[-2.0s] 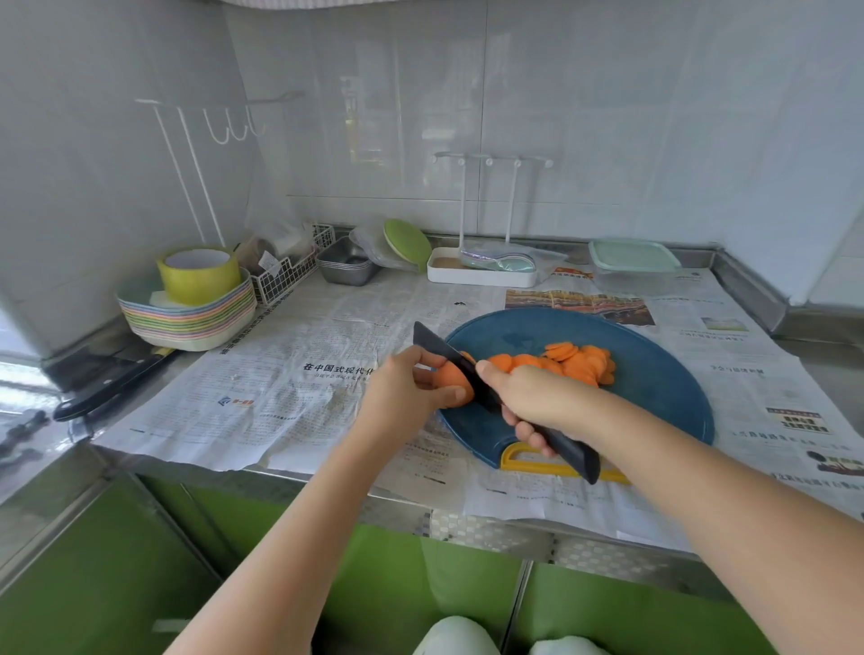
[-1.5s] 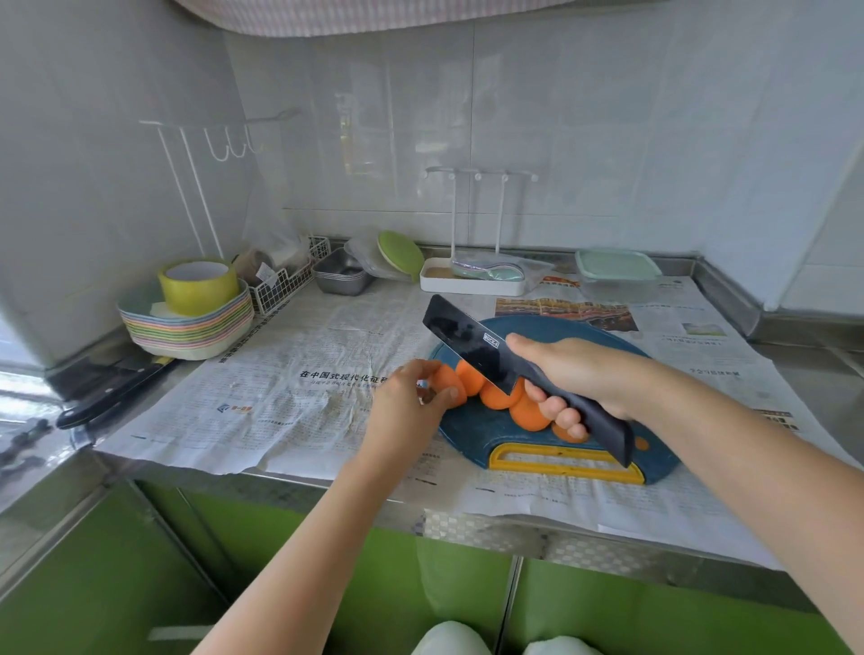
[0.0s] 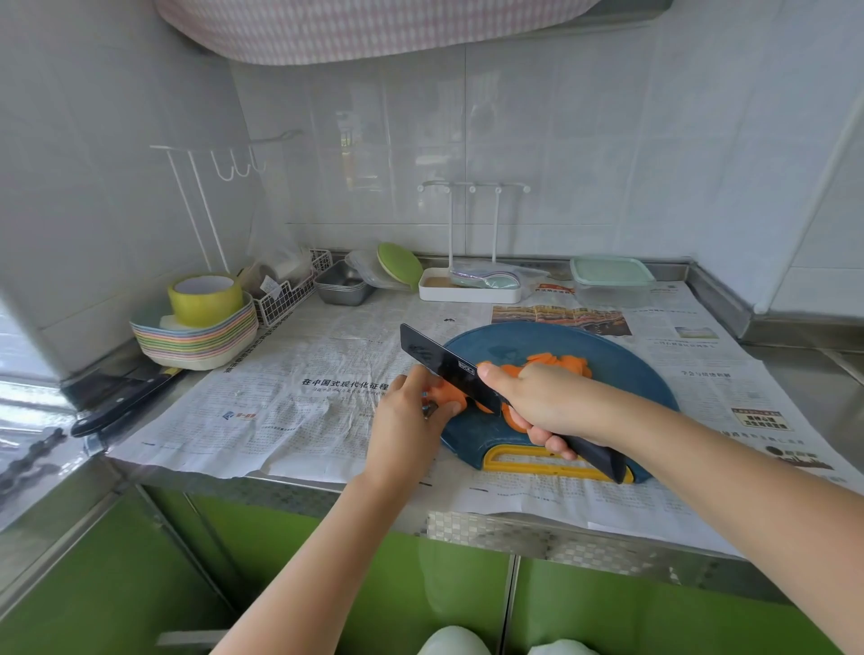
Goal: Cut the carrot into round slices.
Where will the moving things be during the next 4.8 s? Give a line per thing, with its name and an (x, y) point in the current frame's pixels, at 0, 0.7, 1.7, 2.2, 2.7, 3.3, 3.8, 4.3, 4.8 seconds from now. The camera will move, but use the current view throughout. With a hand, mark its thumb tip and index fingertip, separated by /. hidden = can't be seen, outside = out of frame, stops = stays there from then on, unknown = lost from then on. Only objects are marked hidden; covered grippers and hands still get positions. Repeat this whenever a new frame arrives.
black kitchen knife: (486, 392) (479, 394) (453, 392) (454, 394) (448, 392) (445, 389) (450, 392) (494, 384) (484, 387)
left hand: (456, 403)/(440, 388) (453, 404)/(438, 391) (443, 400)/(425, 390) (439, 392)/(421, 382) (431, 382)/(417, 380) (433, 385)/(418, 383) (435, 382)/(424, 378) (436, 393)/(429, 379) (450, 397)/(436, 385)
right hand: (477, 362)/(522, 425) (461, 362)/(509, 421) (445, 375)/(495, 435) (444, 375)/(489, 434) (437, 376)/(480, 440) (435, 373)/(477, 430) (440, 384)/(477, 448) (489, 356)/(513, 410) (469, 354)/(507, 415)

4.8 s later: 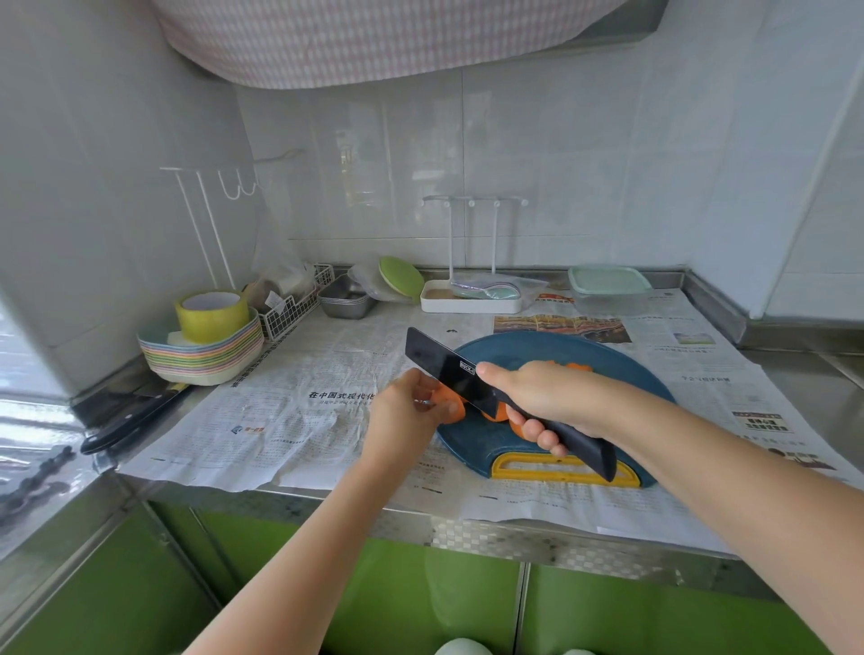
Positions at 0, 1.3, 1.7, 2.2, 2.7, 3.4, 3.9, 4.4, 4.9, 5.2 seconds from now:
black kitchen knife: (491, 394) (468, 404) (470, 398) (463, 403) (461, 406) (458, 406) (456, 409) (489, 401) (512, 380) (498, 389)
left hand: (457, 406)/(443, 394) (451, 409)/(436, 401) (446, 406)/(432, 399) (448, 402)/(428, 403) (441, 405)/(427, 404) (439, 410)/(420, 403) (434, 406)/(423, 407) (450, 400)/(432, 382) (455, 399)/(443, 376) (451, 405)/(448, 400)
right hand: (475, 363)/(515, 421) (465, 383)/(515, 441) (457, 379)/(496, 425) (457, 384)/(509, 451) (450, 393)/(498, 454) (445, 393)/(486, 450) (446, 398)/(483, 455) (482, 373)/(507, 422) (497, 350)/(529, 408) (487, 364)/(524, 425)

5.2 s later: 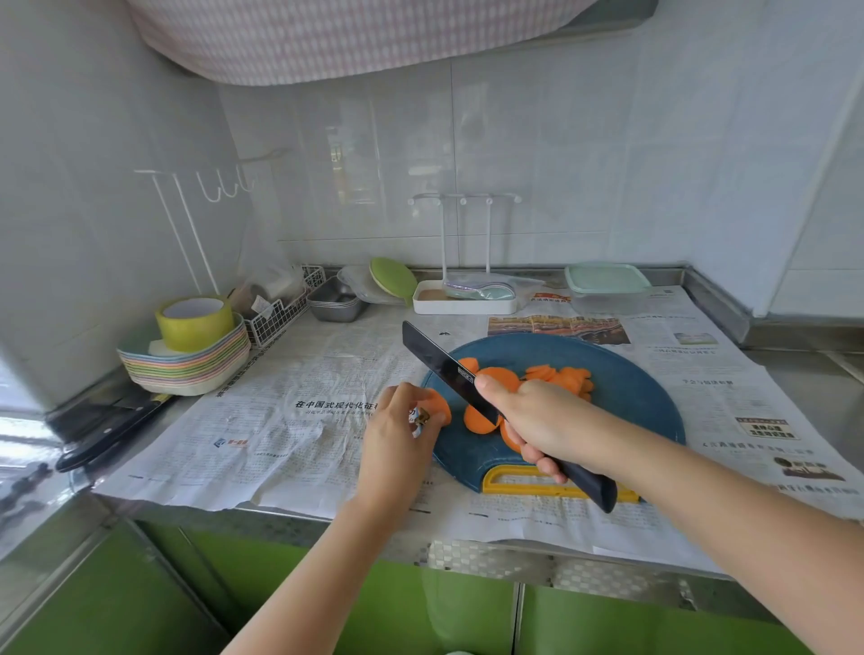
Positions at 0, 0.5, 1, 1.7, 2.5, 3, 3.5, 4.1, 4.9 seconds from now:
black kitchen knife: (487, 401) (477, 413) (469, 416) (463, 411) (448, 405) (442, 409) (441, 415) (436, 416) (431, 412)
left hand: (440, 415)/(437, 410) (439, 417)/(435, 413) (437, 412)/(431, 404) (434, 417)/(425, 409) (428, 415)/(422, 409) (422, 415)/(415, 410) (423, 414)/(416, 406) (428, 415)/(415, 403) (422, 411)/(402, 401)
right hand: (475, 374)/(515, 440) (468, 390)/(511, 452) (458, 392)/(504, 454) (452, 390)/(509, 444) (433, 384)/(454, 398) (431, 391)/(482, 432) (433, 400)/(478, 451) (427, 401)/(466, 448) (421, 397)/(461, 442)

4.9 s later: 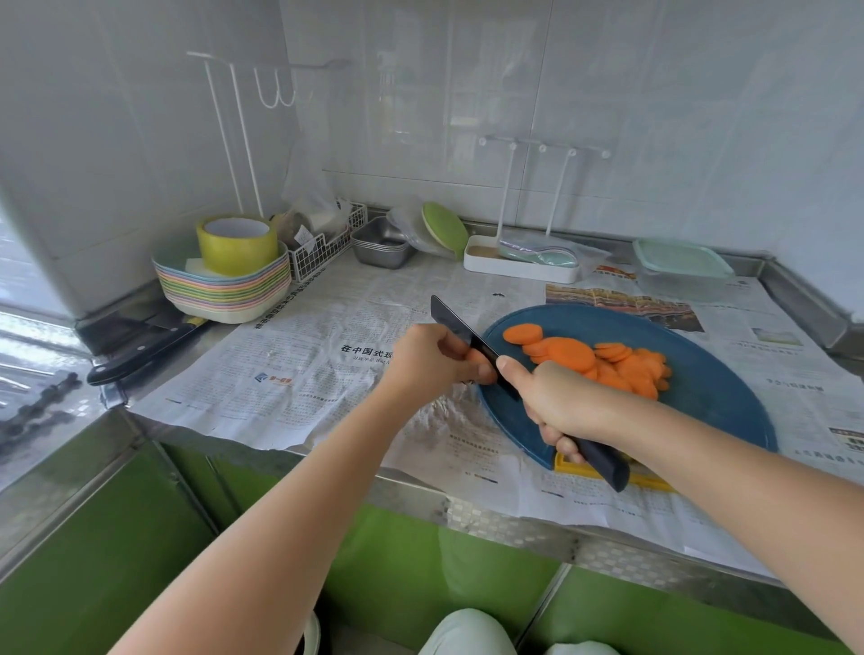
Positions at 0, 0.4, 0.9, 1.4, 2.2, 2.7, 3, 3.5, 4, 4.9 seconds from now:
black kitchen knife: (506, 377) (505, 369) (513, 373) (590, 383) (598, 403) (620, 412) (616, 408) (604, 393) (614, 372) (609, 373)
carrot piece: (482, 367) (481, 361) (489, 365) (485, 360) (490, 382) (511, 378) (533, 375) (534, 371) (541, 374) (541, 374)
left hand: (487, 374)/(464, 360) (484, 354)/(462, 348) (503, 351)/(472, 347) (502, 376)/(487, 350) (489, 374)/(475, 359) (532, 386)/(513, 364) (543, 376)/(524, 355) (535, 374)/(518, 365) (541, 379)/(532, 361) (535, 377)/(531, 368)
right hand: (495, 358)/(539, 414) (492, 346)/(527, 407) (496, 348)/(531, 405) (587, 346)/(614, 405) (584, 367)/(625, 437) (607, 378)/(640, 446) (602, 380)/(643, 452) (593, 368)/(641, 435) (603, 343)/(652, 410) (593, 343)/(645, 412)

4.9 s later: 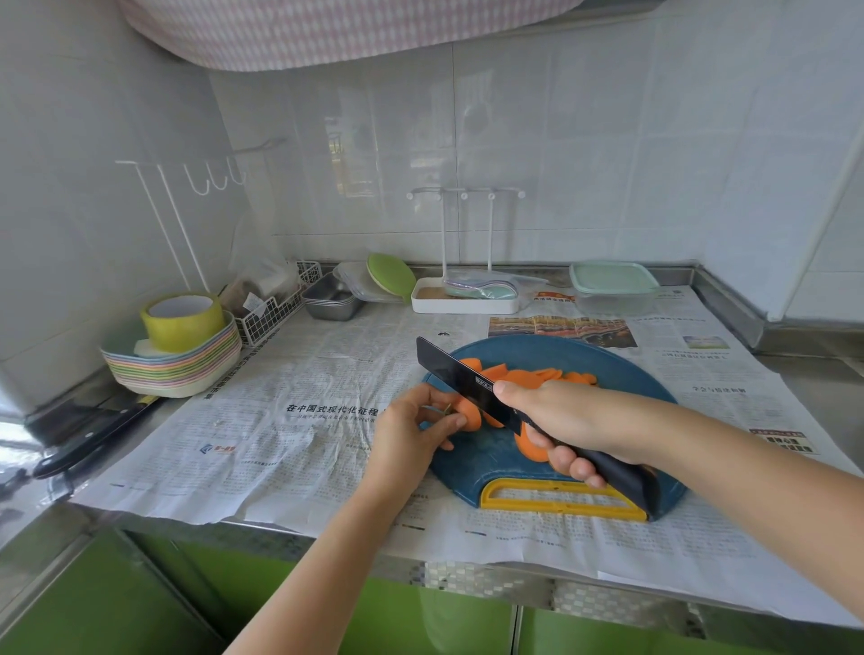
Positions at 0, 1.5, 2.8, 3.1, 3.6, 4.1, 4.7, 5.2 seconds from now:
black kitchen knife: (508, 411) (489, 409) (519, 405) (506, 408) (497, 403) (499, 405) (485, 405) (476, 408)
right hand: (493, 383)/(541, 444) (473, 385)/(514, 443) (501, 369)/(539, 426) (485, 370)/(529, 431) (477, 371)/(523, 433) (480, 376)/(521, 444) (467, 382)/(509, 440) (457, 386)/(497, 445)

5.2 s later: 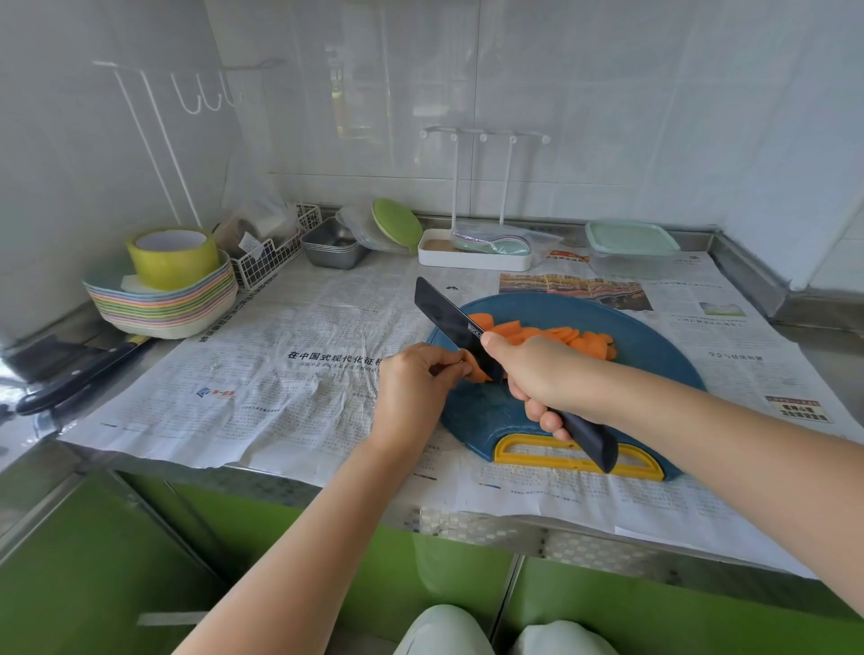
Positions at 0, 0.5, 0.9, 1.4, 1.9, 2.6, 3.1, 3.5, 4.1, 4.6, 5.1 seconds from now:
black kitchen knife: (495, 361) (485, 364) (482, 368) (477, 369) (473, 368) (475, 369) (492, 358) (507, 354) (495, 353) (496, 353) (484, 358)
left hand: (466, 365)/(474, 362) (461, 362)/(471, 363) (457, 367)/(463, 360) (454, 367)/(454, 357) (452, 365)/(450, 358) (455, 362)/(455, 353) (455, 369)/(454, 362) (460, 370)/(459, 366) stops
right hand: (476, 338)/(517, 399) (473, 341)/(508, 407) (463, 341)/(502, 402) (457, 343)/(493, 400) (456, 349)/(490, 404) (457, 346)/(480, 402) (474, 322)/(504, 383) (486, 320)/(527, 381) (471, 318)/(520, 381) (474, 320)/(518, 385) (471, 335)/(480, 373)

